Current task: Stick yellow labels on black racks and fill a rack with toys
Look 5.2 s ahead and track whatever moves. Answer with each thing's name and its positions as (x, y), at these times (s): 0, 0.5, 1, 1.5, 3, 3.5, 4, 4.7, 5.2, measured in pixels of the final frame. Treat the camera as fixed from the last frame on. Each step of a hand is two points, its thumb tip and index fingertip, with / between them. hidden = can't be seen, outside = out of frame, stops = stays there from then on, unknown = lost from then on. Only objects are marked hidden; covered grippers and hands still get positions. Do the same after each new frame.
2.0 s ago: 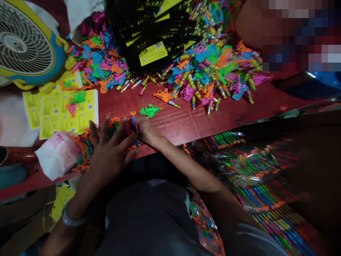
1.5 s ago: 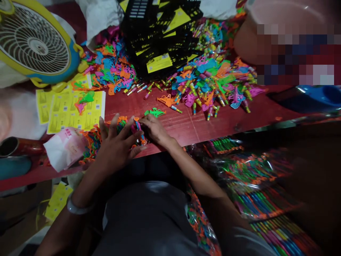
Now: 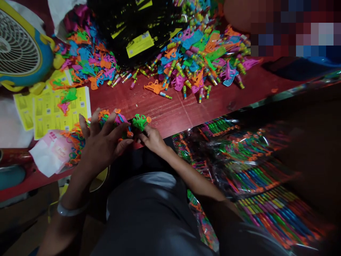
black rack of colorful toys: (103, 138) (101, 136) (98, 139) (99, 137) (91, 140) (91, 144) (85, 144) (85, 140) (86, 140)
green plastic toy gun: (140, 122) (134, 127) (136, 129) hidden hidden hidden hidden hidden hidden
orange plastic toy gun: (155, 88) (155, 88) (155, 88) (155, 88) (126, 124) (120, 122) (121, 125) hidden hidden
left hand: (129, 139)/(129, 126) (131, 139)/(130, 124) (138, 137)/(138, 120) (137, 137)/(136, 125) (124, 141)/(128, 119) (122, 140)/(128, 125) (121, 139)/(127, 131) (119, 130)/(123, 124) (118, 129)/(123, 124)
right hand: (139, 135)/(135, 135) (137, 136)/(132, 135) (133, 136)/(130, 135) (135, 136)/(130, 133) (123, 128)/(120, 124) (122, 128)/(118, 127) (123, 130)/(118, 128) (183, 73)/(185, 61) unknown

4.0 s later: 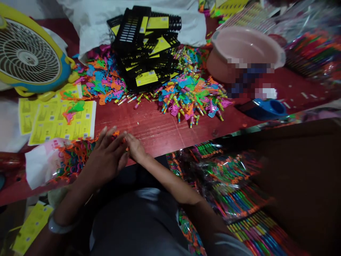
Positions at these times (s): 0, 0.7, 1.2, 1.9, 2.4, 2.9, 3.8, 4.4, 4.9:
black rack of colorful toys: (92, 154) (92, 150) (92, 151) (97, 149) stops
pink plastic toy gun: hidden hidden hidden (148, 130) (129, 141) (128, 141) hidden hidden hidden
blue plastic toy gun: hidden hidden hidden hidden hidden hidden (161, 103) (131, 131) (125, 136)
left hand: (125, 153)/(131, 146) (124, 144)/(128, 139) (124, 143)/(128, 139) (126, 143)/(128, 141) (124, 144)/(125, 143) (128, 151)/(134, 140) (129, 148)/(127, 142) (127, 152)/(128, 147) (127, 152)/(128, 145)
right hand: (123, 144)/(119, 141) (180, 105)/(181, 96) unknown

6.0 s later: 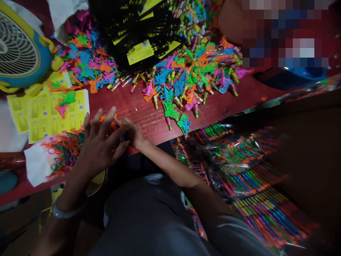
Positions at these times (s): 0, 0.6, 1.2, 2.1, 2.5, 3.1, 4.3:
green plastic toy gun: (170, 111) (171, 111) (144, 124) (128, 131) (125, 133) (127, 134) (127, 124)
left hand: (126, 141)/(128, 126) (123, 141)/(122, 131) (123, 140)/(123, 132) (122, 140)/(122, 132) (122, 141)/(122, 132) (127, 141)/(128, 129) (124, 137)/(122, 127)
right hand: (118, 129)/(118, 128) (163, 123)/(170, 119) (133, 137)/(132, 131) (134, 143)/(124, 135) (130, 141)/(126, 138) (130, 142)/(127, 142) (121, 123)/(119, 123)

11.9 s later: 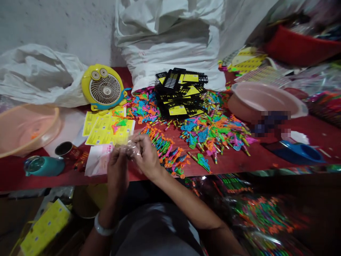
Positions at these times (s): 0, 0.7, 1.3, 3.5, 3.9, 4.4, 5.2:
black rack of colorful toys: (164, 151) (164, 151) (164, 151) hidden (171, 183) (175, 183) (180, 182)
clear plastic bag: (132, 150) (131, 113) (132, 87) hidden (167, 154) (174, 167) (181, 177)
right hand: (133, 145)/(132, 141) (144, 102)/(141, 101) (148, 84)/(142, 81) unknown

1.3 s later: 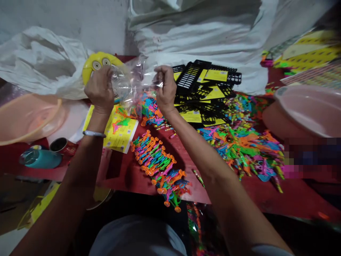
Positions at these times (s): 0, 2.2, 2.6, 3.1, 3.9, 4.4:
black rack of colorful toys: (160, 168) hidden (163, 205) (167, 210) (172, 212) outside
clear plastic bag: (133, 84) hidden (166, 169) (170, 190) (174, 208) outside

